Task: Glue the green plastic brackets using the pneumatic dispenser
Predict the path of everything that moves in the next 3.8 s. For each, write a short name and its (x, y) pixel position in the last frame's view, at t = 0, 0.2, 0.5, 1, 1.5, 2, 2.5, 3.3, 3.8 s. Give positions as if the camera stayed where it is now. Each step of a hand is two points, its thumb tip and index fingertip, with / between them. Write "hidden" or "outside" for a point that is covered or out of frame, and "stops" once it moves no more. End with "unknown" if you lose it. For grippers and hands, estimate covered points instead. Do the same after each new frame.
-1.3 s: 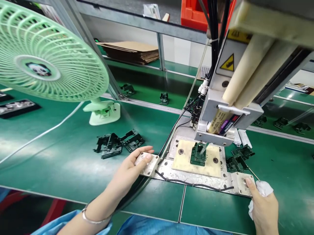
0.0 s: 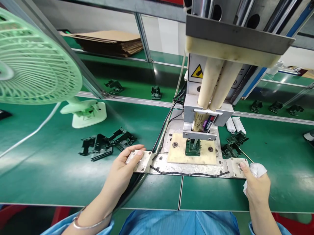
green plastic bracket: (193, 147) (193, 147) (193, 147) (193, 147) (193, 147) (193, 147) (193, 147) (191, 166) (198, 211)
white wiping cloth: (256, 172) (256, 172) (257, 171) (258, 171) (258, 171) (258, 171) (257, 171) (260, 172) outside
left hand: (144, 150)/(143, 148) (144, 150)/(143, 148) (144, 150)/(143, 148) (145, 150)/(144, 148) (144, 150)/(143, 148) (145, 150)/(143, 148) (145, 151)/(139, 146) (199, 156)/(190, 158) outside/(199, 193)
right hand: (240, 161)/(253, 174) (241, 161)/(253, 174) (241, 161)/(252, 173) (241, 162)/(252, 173) (241, 161)/(251, 172) (241, 162)/(252, 173) (241, 162)/(249, 167) (246, 164)/(252, 166) (211, 234)/outside

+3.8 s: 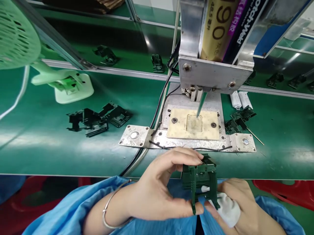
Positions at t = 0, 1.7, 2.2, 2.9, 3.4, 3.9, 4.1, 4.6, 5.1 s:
green plastic bracket: hidden hidden hidden (192, 147) (195, 119) (194, 121) (194, 121) (194, 121) (194, 123)
white wiping cloth: (227, 209) hidden hidden (236, 145) (268, 156) (262, 146) (262, 145) (261, 146) (258, 145)

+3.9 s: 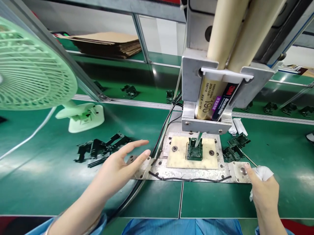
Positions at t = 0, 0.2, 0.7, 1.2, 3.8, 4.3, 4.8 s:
left hand: (152, 151)/(149, 144) (181, 165)/(171, 138) (195, 156)/(192, 143) (145, 154)/(144, 146) (141, 161)/(144, 156) unknown
right hand: (244, 165)/(259, 183) (244, 164)/(254, 178) stops

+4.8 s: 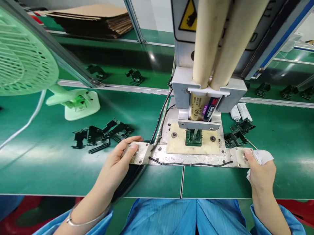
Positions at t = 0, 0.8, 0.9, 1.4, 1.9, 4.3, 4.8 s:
green plastic bracket: (193, 137) (194, 136) (193, 139) (195, 181) (195, 201) hidden hidden
white wiping cloth: (261, 158) (261, 158) (261, 158) (244, 194) outside hidden hidden
left hand: (138, 141)/(141, 138) (197, 142)/(193, 128) (198, 142)/(194, 128) (202, 208)/(204, 166) (191, 231)/(194, 191) unknown
right hand: (244, 149)/(251, 155) (243, 149)/(249, 154) (243, 149)/(249, 153) (233, 207)/(228, 185) (249, 229)/(244, 214) unknown

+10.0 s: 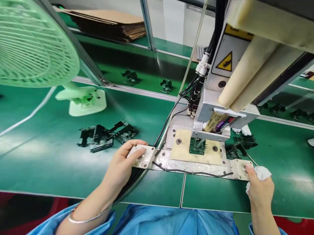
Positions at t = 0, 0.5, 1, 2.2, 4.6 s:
green plastic bracket: (197, 146) (197, 146) (197, 146) (194, 197) hidden
white wiping cloth: (261, 174) hidden hidden (259, 213) hidden
left hand: (147, 148)/(145, 145) (153, 155)/(149, 153) (151, 151)/(145, 141) (192, 219)/(197, 183) (173, 82)/(169, 77)

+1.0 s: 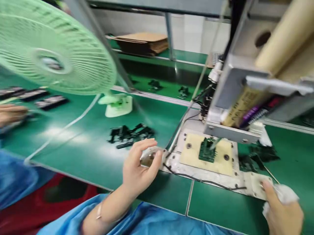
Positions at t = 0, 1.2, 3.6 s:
green plastic bracket: (208, 150) (201, 205) hidden
left hand: (164, 152)/(159, 141) (197, 229)/(204, 190) (187, 87)/(184, 83)

